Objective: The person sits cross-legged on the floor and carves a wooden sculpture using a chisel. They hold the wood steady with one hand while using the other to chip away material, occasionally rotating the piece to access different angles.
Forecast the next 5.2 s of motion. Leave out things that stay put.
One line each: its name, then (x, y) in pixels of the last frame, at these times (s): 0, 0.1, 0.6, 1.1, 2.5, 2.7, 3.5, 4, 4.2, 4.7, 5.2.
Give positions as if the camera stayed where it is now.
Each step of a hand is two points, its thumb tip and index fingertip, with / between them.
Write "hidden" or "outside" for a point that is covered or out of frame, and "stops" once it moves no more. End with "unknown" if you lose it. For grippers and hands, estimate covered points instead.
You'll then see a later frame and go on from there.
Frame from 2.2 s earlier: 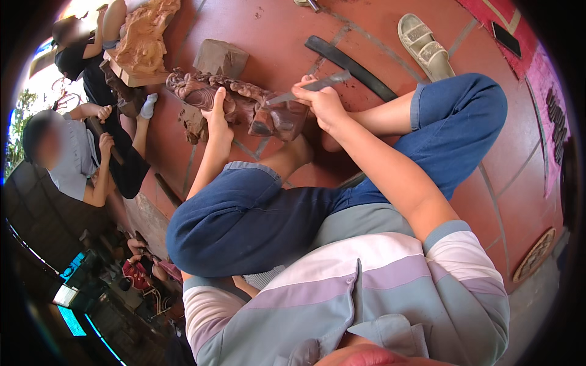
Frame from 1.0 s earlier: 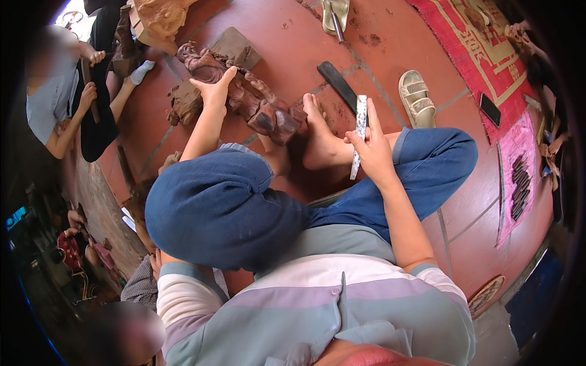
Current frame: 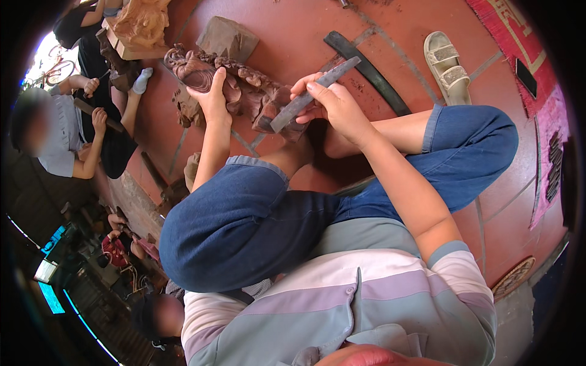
flat metal chisel: (314, 92) (318, 83) (321, 85) (324, 88) (302, 73) (305, 72) (303, 66) (296, 77) (297, 73) (307, 67) (307, 86)
right hand: (309, 82)/(296, 92) (308, 81)/(298, 86) (284, 117)/(279, 115) (288, 99)/(292, 95) (281, 100)/(280, 94) (282, 102)/(279, 95) (282, 97)/(282, 91) (279, 102)/(278, 94) (276, 102)/(276, 95) (282, 96)/(283, 90) (283, 106)/(287, 98)

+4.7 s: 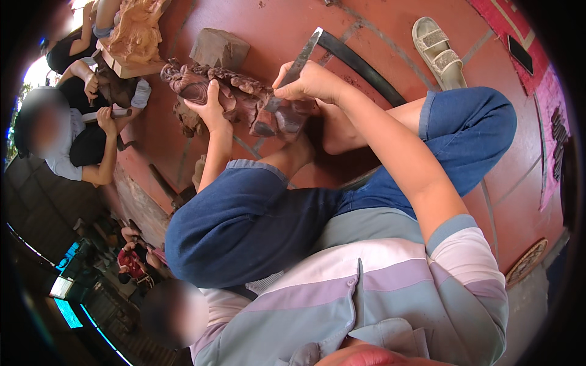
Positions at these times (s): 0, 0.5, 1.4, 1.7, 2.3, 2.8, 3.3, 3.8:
flat metal chisel: (296, 70) (298, 88) (299, 75) (298, 73) (296, 90) (293, 75) (298, 81) (292, 79)
right hand: (275, 101)/(275, 95) (277, 110)/(280, 102) (278, 103)/(281, 97) (279, 103)/(279, 97) (279, 116)/(278, 107) (275, 103)/(277, 96) (279, 103)/(281, 96) (273, 108)/(276, 100)

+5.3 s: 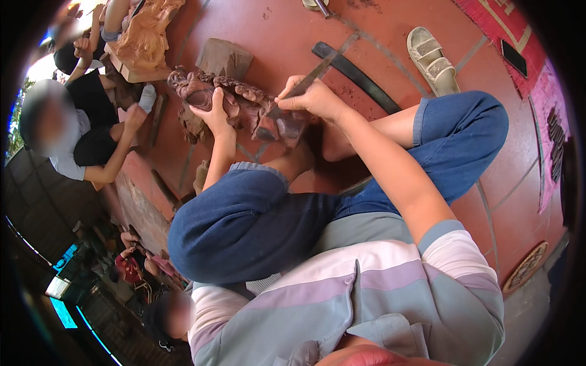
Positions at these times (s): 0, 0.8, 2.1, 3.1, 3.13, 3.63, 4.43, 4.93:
flat metal chisel: (303, 85) (305, 98) (303, 88) (301, 86) (301, 90) (295, 78) (284, 85) (277, 73)
right hand: (281, 107)/(286, 102) (284, 117)/(288, 109) (285, 109)/(291, 102) (280, 112)/(284, 106) (279, 116)/(283, 109) (278, 103)/(282, 98) (269, 114)/(271, 105) (268, 103)/(269, 97)

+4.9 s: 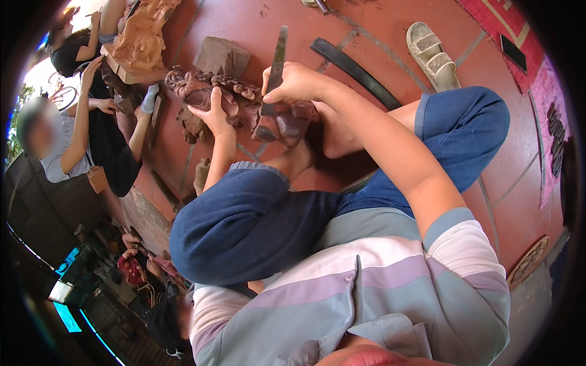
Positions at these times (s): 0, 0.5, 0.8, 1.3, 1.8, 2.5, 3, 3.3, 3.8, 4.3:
flat metal chisel: (276, 71) (277, 72) (274, 72) (265, 78) (270, 72) (271, 78) (282, 73) (284, 73) (285, 84) (288, 76)
right hand: (267, 103)/(268, 96) (267, 105)/(270, 98) (268, 108)/(268, 99) (260, 112)/(260, 104) (260, 109)/(262, 101) (257, 111)/(256, 102) (268, 102)/(271, 96) (265, 103)/(270, 95) (266, 116)/(270, 107) (269, 106)/(273, 96)

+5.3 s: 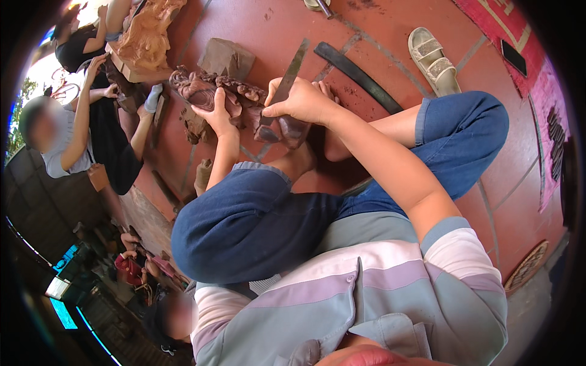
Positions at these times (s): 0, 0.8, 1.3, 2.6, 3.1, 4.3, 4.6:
dark carved wooden statue: (241, 107) (241, 103) (241, 102) (245, 96) (243, 95) (251, 98) (251, 94)
flat metal chisel: (286, 83) (291, 83) (281, 79) (327, 115) (325, 109) (265, 84) (258, 80)
left hand: (220, 87)/(194, 102) (222, 87)/(192, 98) (222, 86)/(196, 100) (227, 81)/(199, 93) (225, 82)/(199, 95) (230, 79)/(200, 98) (232, 80)/(199, 94)
right hand: (267, 112)/(273, 102) (276, 103)/(277, 98) (270, 107)/(272, 102) (297, 124)/(303, 121) (294, 117)/(300, 113) (274, 108)/(269, 100) (269, 101)/(265, 94)

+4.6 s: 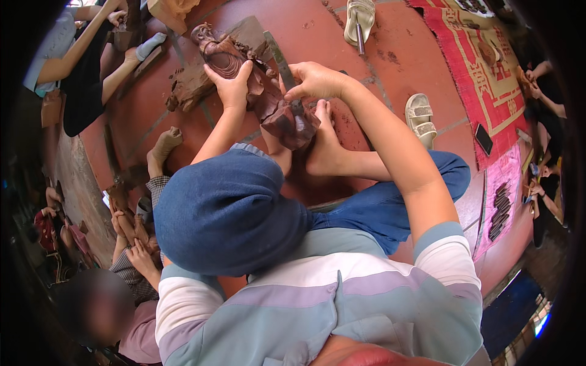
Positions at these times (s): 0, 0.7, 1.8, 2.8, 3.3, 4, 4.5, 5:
flat metal chisel: (286, 75) (298, 82) (287, 74) (304, 78) (280, 76) (280, 76) (277, 83) (281, 75)
right hand: (287, 99)/(284, 91) (294, 109)/(292, 101) (290, 105)/(285, 96) (295, 106)/(294, 99) (282, 107)/(280, 97) (285, 107)/(282, 98) (287, 117)/(285, 109) (285, 109)/(283, 99)

